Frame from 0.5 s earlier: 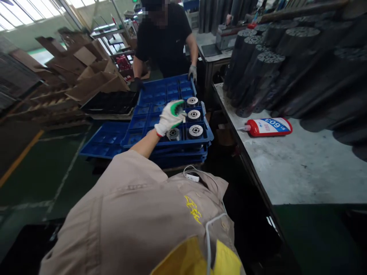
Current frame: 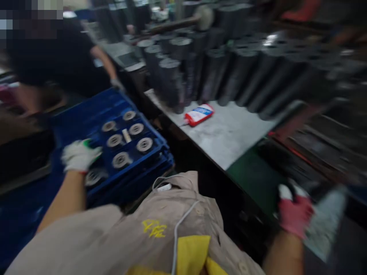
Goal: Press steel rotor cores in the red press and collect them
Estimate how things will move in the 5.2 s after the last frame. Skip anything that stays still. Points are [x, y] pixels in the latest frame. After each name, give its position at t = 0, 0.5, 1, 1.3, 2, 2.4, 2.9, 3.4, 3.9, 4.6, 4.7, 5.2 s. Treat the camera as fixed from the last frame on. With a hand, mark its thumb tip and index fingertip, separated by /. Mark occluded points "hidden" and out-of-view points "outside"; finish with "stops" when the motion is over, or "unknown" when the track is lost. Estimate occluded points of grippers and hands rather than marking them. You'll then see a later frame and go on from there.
tall stack of steel rotor cores: [285, 88] [285, 88] [285, 88] [293, 97] [289, 98] [271, 108] [266, 115] [265, 116] [269, 118] stops
round steel rotor core: hidden [319, 66] [319, 66] [322, 72] [315, 75] [293, 87] [287, 95] [285, 96] [291, 92] [282, 170] [276, 165] [276, 162]

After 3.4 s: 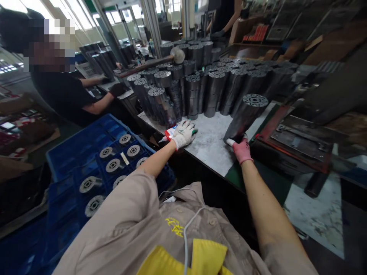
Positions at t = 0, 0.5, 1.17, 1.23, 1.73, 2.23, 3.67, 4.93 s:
round steel rotor core: [254, 103] [255, 101] [268, 167] [263, 163] [262, 160] [258, 160] [256, 160] [264, 158]
left hand: [195, 135]/[196, 131] [263, 111]/[261, 85] [263, 178]/[269, 159] [258, 176]/[262, 158] [261, 174]/[258, 152] [261, 174]/[260, 153] [262, 174]/[262, 156] [259, 174]/[263, 157]
right hand: [227, 139]/[237, 132] [263, 175]/[264, 164] [272, 183]/[274, 175] [272, 183]/[273, 175] [283, 144]/[299, 140] [277, 152]/[273, 151] unknown

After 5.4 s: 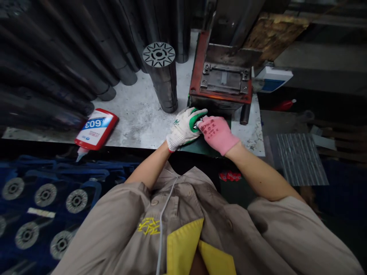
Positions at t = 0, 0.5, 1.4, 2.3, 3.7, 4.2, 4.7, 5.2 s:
left hand: [204, 130]/[205, 112] [206, 122]/[205, 110] [208, 131]/[205, 112] [203, 130]/[205, 112] [208, 122]/[205, 110] [206, 131]/[204, 111] [207, 131]/[205, 112] [209, 126]/[206, 112]
right hand: [203, 127]/[200, 129] [212, 87]/[222, 84] [213, 94]/[217, 94] [203, 123]/[201, 123] [210, 85]/[221, 82] [207, 118]/[205, 117] [211, 98]/[213, 98] [204, 111]/[207, 108]

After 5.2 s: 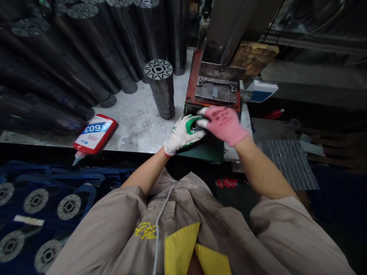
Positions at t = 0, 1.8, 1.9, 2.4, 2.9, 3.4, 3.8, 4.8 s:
right hand: [200, 117]/[202, 114] [205, 96]/[216, 93] [205, 93]/[219, 93] [204, 127]/[200, 126] [204, 96]/[211, 94] [205, 123]/[201, 121] [198, 131]/[197, 131] [204, 108]/[207, 104]

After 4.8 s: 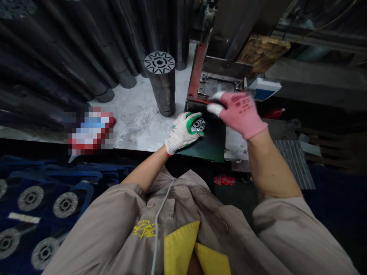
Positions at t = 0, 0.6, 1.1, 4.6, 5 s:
left hand: [204, 134]/[200, 114] [201, 134]/[204, 117] [205, 128]/[203, 115] [206, 126]/[204, 115] [208, 131]/[202, 114]
right hand: [205, 107]/[209, 102] [201, 128]/[198, 130] [206, 92]/[214, 88] unknown

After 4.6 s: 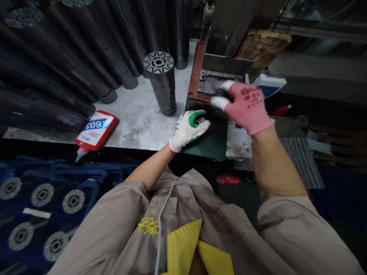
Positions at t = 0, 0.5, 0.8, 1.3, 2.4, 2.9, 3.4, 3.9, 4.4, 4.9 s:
round steel rotor core: [198, 121] [200, 125] [199, 125] [200, 121] [202, 123] [201, 126] [199, 124] [199, 121] [203, 128] [195, 134]
left hand: [207, 125]/[204, 114] [209, 130]/[203, 113] [204, 130]/[205, 114] [209, 125]/[208, 117] [206, 134]/[207, 115] [205, 133]/[206, 116] [206, 134]/[207, 114] [206, 128]/[205, 115] [203, 118]/[206, 117] [184, 123]/[181, 109]

